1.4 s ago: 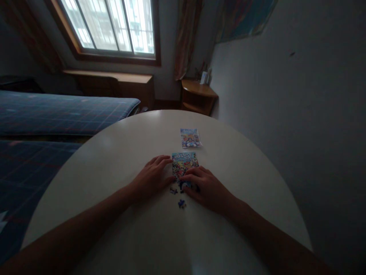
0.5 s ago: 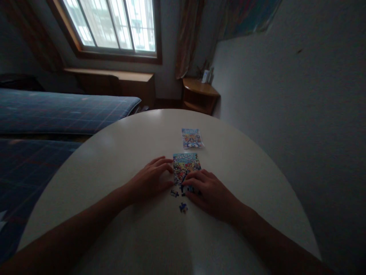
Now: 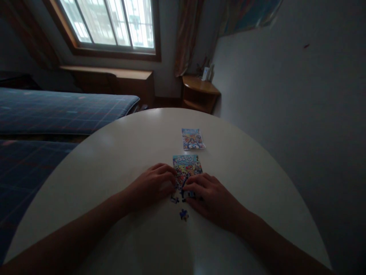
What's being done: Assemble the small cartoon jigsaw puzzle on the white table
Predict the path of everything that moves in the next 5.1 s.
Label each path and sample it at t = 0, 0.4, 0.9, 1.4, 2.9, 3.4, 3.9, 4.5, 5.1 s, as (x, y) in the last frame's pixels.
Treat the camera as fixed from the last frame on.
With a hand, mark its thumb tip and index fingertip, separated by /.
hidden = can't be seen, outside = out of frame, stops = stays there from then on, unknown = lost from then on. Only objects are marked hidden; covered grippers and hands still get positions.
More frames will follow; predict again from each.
multicolored jigsaw piece: (175, 199) (175, 199) (175, 203) (177, 207) (178, 199) (178, 198) (178, 198) (177, 199) hidden
left hand: (174, 188)/(176, 186) (170, 195)/(173, 190) (175, 199)/(172, 202) (174, 206)/(172, 206) (176, 197)/(176, 195) (178, 199)/(180, 196) (178, 203)/(180, 201) (171, 198)/(173, 199) (172, 200)/(181, 177)
right hand: (188, 200)/(184, 192) (183, 204)/(182, 197) (189, 220)/(186, 208) (188, 226)/(185, 216) (189, 229)/(183, 205) (189, 229)/(182, 203) (189, 229)/(182, 203) (191, 225)/(187, 215) (193, 226)/(190, 220)

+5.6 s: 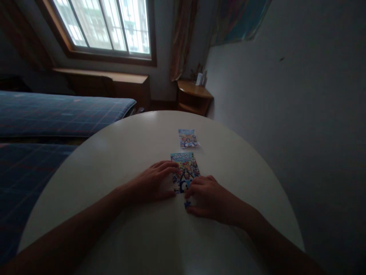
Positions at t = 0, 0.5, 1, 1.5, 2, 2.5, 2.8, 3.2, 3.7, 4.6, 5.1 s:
blue jigsaw piece: (188, 204) (190, 203) (190, 202) (187, 203) (176, 181) (178, 180) (176, 180) hidden hidden hidden hidden
left hand: (174, 194)/(181, 174) (182, 212)/(185, 196) (181, 210)/(185, 197) (174, 190)/(177, 171) (172, 190)/(177, 168) (172, 190)/(178, 167) (174, 190)/(178, 168) (172, 187)/(177, 167) (173, 184)/(176, 162) (174, 182)/(178, 165) (176, 171)/(177, 163)
right hand: (191, 212)/(187, 201) (193, 210)/(188, 203) (192, 207)/(188, 204) (192, 210)/(185, 211) (176, 183)/(174, 182) (177, 184)/(176, 183) (177, 183)/(175, 182) (180, 176)/(178, 169) (177, 182)/(177, 165) (193, 172)/(186, 162) (197, 171)/(190, 161)

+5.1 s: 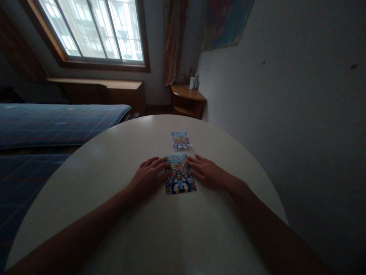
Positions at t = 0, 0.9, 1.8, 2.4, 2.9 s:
small cartoon jigsaw puzzle: (180, 174) (177, 174) (211, 156) (204, 141) (209, 143)
left hand: (169, 173)/(170, 165) (161, 174)/(169, 161) (161, 173)/(165, 162) (163, 178)/(167, 163) (167, 187)/(173, 169)
right hand: (190, 172)/(183, 162) (162, 193)/(168, 163) (198, 161)/(202, 149) (198, 143)/(199, 135) (185, 183)/(190, 162)

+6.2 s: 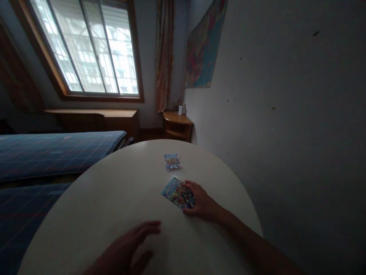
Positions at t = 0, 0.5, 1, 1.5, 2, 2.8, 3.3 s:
small cartoon jigsaw puzzle: (180, 195) (169, 193) (169, 193) (167, 193) (168, 196) stops
right hand: (186, 213)/(182, 185) (170, 207)/(165, 178) (175, 189)/(171, 180) (172, 184)/(172, 180) (172, 181)/(173, 178) (175, 177)/(174, 174) (176, 176)/(173, 176)

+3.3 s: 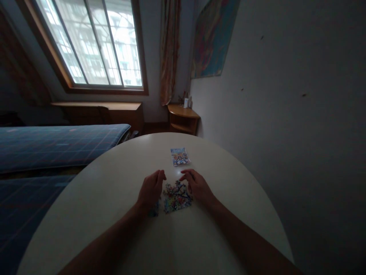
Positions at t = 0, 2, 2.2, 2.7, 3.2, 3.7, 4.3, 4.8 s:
small cartoon jigsaw puzzle: (177, 197) (172, 201) (170, 201) (170, 202) (171, 201) (167, 203) stops
right hand: (185, 173)/(181, 173) (169, 194)/(165, 190) (172, 191)/(168, 187) (172, 190)/(172, 184) (173, 189)/(172, 184) (170, 198)/(168, 191) (169, 202)/(167, 197) (170, 198)/(168, 196)

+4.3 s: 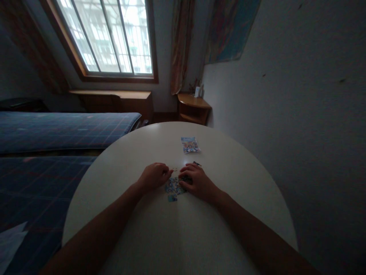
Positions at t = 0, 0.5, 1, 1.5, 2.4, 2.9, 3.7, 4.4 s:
small cartoon jigsaw puzzle: (177, 186) (178, 187) (182, 192) (183, 190) (181, 191) (182, 190) (178, 186) (178, 187)
left hand: (172, 171)/(166, 179) (175, 173)/(175, 173) (180, 184)/(179, 184) (177, 177)/(177, 177) (174, 179)/(176, 179) (176, 178)/(177, 177) (169, 189)/(168, 185) (169, 180)/(171, 181)
right hand: (180, 183)/(178, 179) (181, 180)/(179, 178) (182, 181)/(180, 182) (179, 178)/(180, 172) (180, 177)/(181, 175) (181, 175)/(180, 171) (174, 188)/(175, 182) (177, 182)/(176, 183)

